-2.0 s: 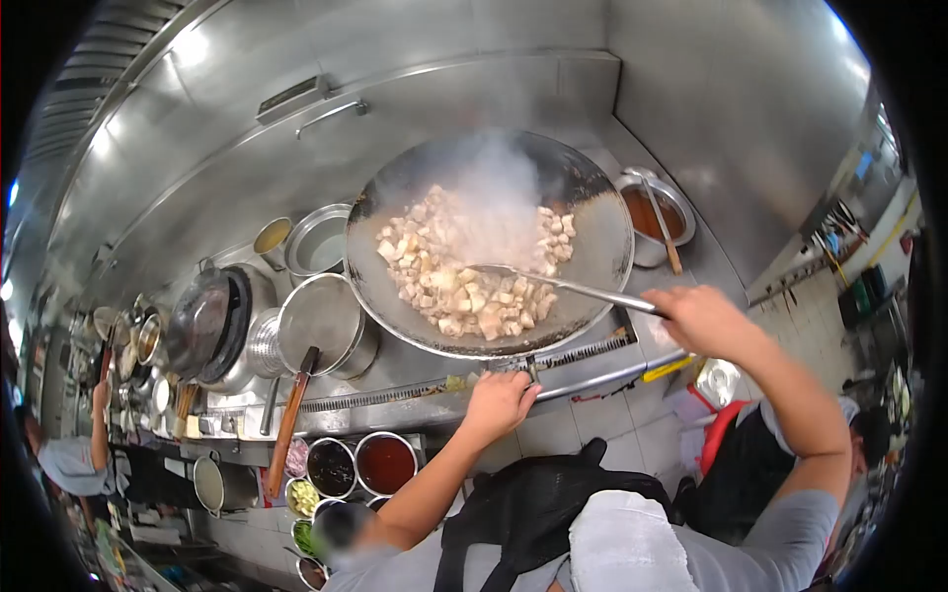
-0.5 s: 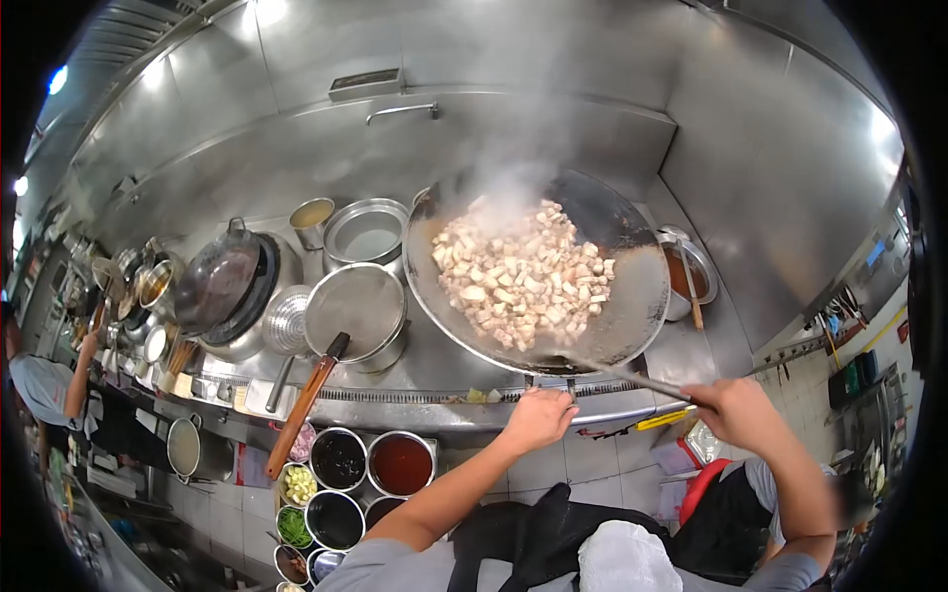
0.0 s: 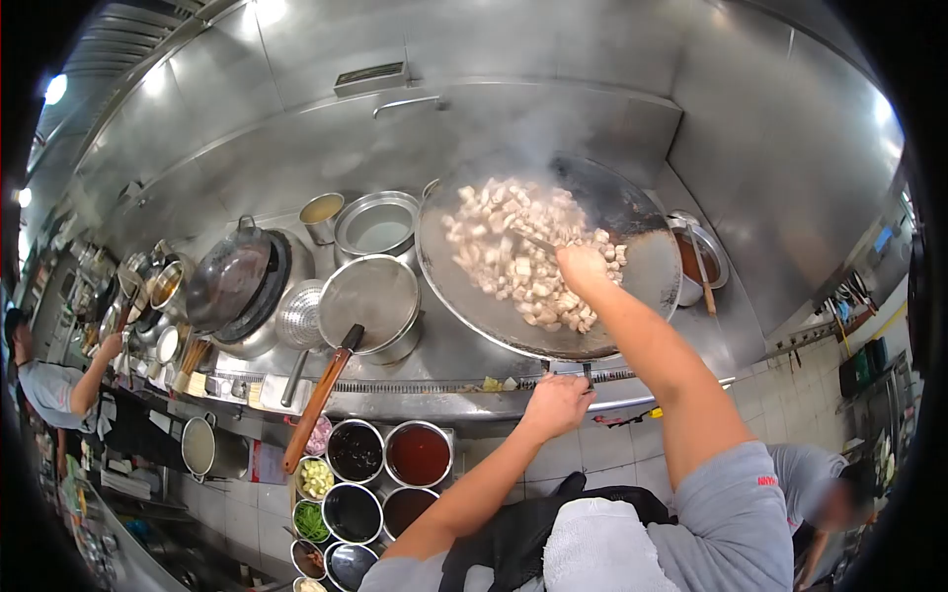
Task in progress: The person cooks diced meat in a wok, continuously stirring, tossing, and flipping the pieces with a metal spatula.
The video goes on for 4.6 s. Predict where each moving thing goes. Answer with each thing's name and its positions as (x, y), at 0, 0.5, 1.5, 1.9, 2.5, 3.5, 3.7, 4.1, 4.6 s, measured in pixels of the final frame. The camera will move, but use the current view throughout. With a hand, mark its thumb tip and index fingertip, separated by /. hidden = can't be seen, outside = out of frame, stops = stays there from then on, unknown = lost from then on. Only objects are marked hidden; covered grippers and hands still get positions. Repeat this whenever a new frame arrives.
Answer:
long metal spatula: (538, 243) (607, 281) (577, 217) (641, 271) (610, 260) (647, 314) (593, 252) (631, 232) (658, 286)
large wok: (548, 258) (551, 253) (577, 244) (572, 247) (550, 255) (571, 244) (575, 238) (583, 235) (571, 240)
diced meat: (530, 253) (541, 253) (555, 254) (565, 255) (537, 267) (563, 249) (558, 245) (585, 239) (565, 241)
left hand: (593, 392)/(580, 389) (598, 391)/(582, 389) (592, 369)/(581, 387) (594, 369)/(581, 386) (600, 378)/(578, 386) (620, 369)/(595, 373) (630, 366)/(603, 375) (596, 369)/(569, 373) (614, 369)/(590, 373)
right hand: (565, 264)/(562, 256) (675, 336)/(671, 312) (619, 220)/(623, 210) (706, 285)/(701, 271) (643, 275)/(631, 268) (697, 330)/(682, 316) (619, 273)/(609, 261) (671, 251)/(664, 241) (703, 312)/(690, 297)

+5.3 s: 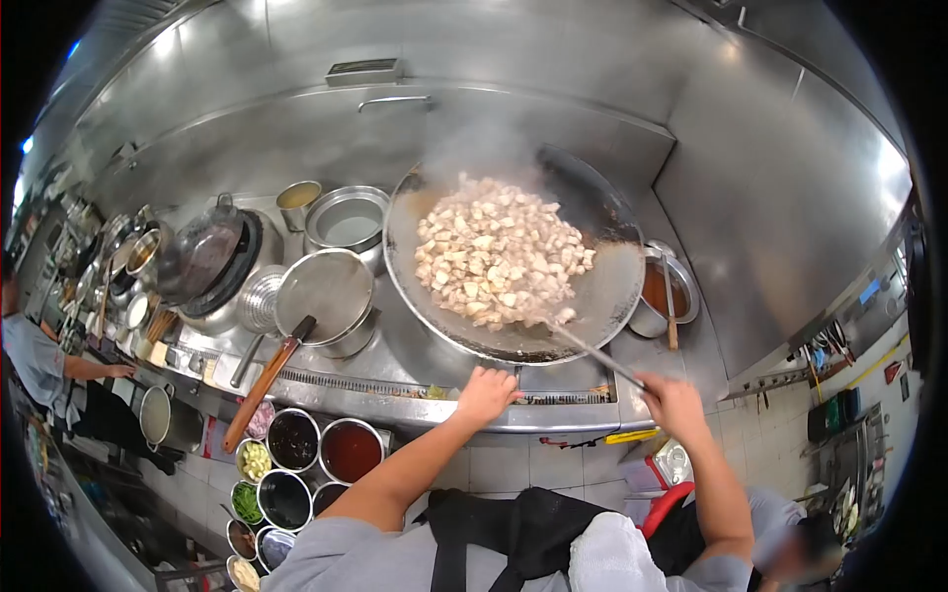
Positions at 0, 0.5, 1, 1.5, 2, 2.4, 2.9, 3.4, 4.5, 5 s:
long metal spatula: (595, 352) (514, 265) (595, 240) (598, 214) (578, 224) (639, 215) (570, 238) (597, 300) (577, 286) (545, 357)
large wok: (514, 255) (513, 253) (515, 254) (527, 249) (534, 243) (532, 251) (533, 251) (522, 256) (521, 264) (513, 264)
diced meat: (501, 253) (495, 246) (500, 253) (508, 245) (526, 250) (518, 263) (513, 260) (510, 275) (503, 278) (498, 271)
left hand: (525, 391)/(508, 384) (526, 393)/(509, 389) (528, 393)/(511, 389) (528, 389)/(510, 388) (529, 389)/(512, 388) (528, 387)/(510, 387) (532, 390)/(513, 389) (533, 392)/(514, 391) (528, 405)/(506, 403) (522, 402)/(507, 400)
right hand: (644, 388)/(637, 369) (534, 288)/(525, 273) (650, 292)/(650, 289) (634, 226)/(642, 231) (629, 233)/(639, 226) (677, 224)/(685, 224) (599, 250)/(606, 241) (664, 343)/(660, 332) (628, 325)/(617, 307) (606, 401)/(595, 379)

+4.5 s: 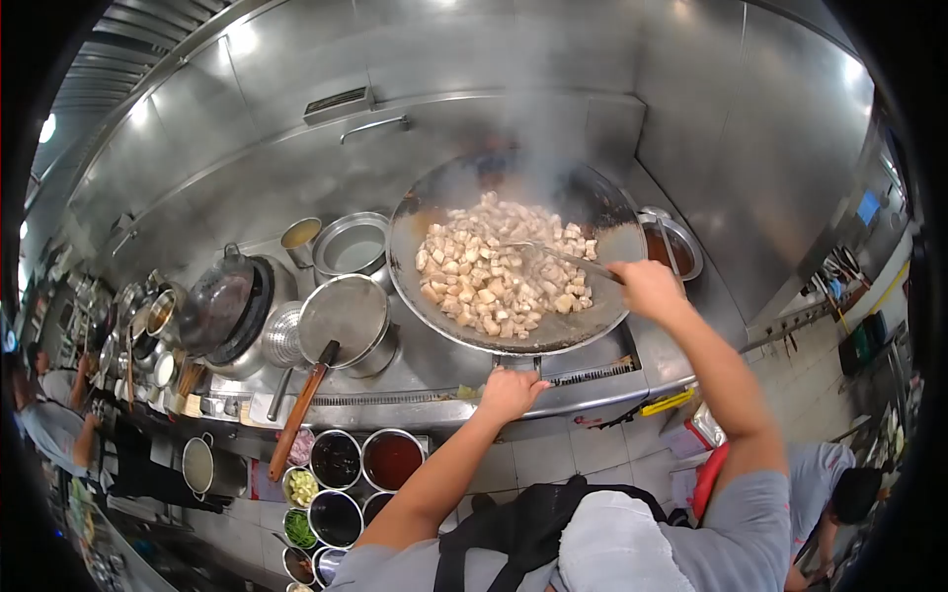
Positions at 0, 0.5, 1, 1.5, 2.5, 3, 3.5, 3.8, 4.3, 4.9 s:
long metal spatula: (570, 259) (553, 331) (520, 274) (579, 339) (571, 318) (605, 307) (601, 237) (638, 226) (574, 216) (587, 208)
large wok: (517, 252) (509, 253) (515, 254) (505, 254) (514, 258) (517, 254) (546, 251) (540, 250) (520, 242) (516, 241)
diced meat: (501, 266) (494, 260) (504, 258) (486, 257) (504, 263) (515, 255) (554, 252) (544, 250) (503, 246) (506, 243)
left hand: (549, 382)/(529, 385) (542, 380)/(529, 381) (545, 382)/(528, 384) (542, 381)/(526, 382) (548, 385)/(530, 384) (572, 378)/(553, 383) (578, 373)/(560, 383) (563, 366)/(546, 381) stops
right hand: (625, 285)/(612, 271) (619, 360)/(604, 342) (548, 292)/(543, 286) (640, 368)/(628, 346) (636, 356)/(625, 337) (661, 331)/(647, 319) (642, 222)/(638, 218) (687, 232)/(688, 232) (601, 230)/(606, 223) (649, 220)/(653, 216)

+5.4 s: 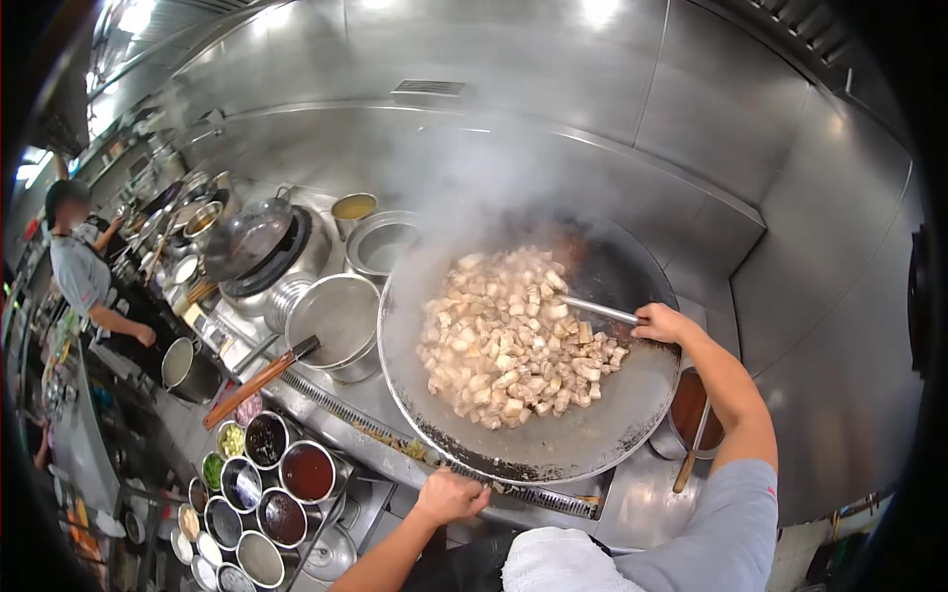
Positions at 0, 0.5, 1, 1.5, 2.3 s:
long metal spatula: (597, 308) (565, 387) (575, 503) (526, 371) (565, 523)
large wok: (529, 345) (529, 351) (503, 348) (496, 354) (509, 358)
diced meat: (514, 337) (505, 370) (454, 375) (476, 350) (472, 376)
left hand: (491, 489)/(469, 496) (489, 491)/(469, 498) (472, 506)/(465, 498) stops
right hand: (636, 334)/(645, 327) (621, 425)/(630, 404) (632, 584)/(637, 551) (545, 402)/(543, 387) (600, 590)/(608, 564)

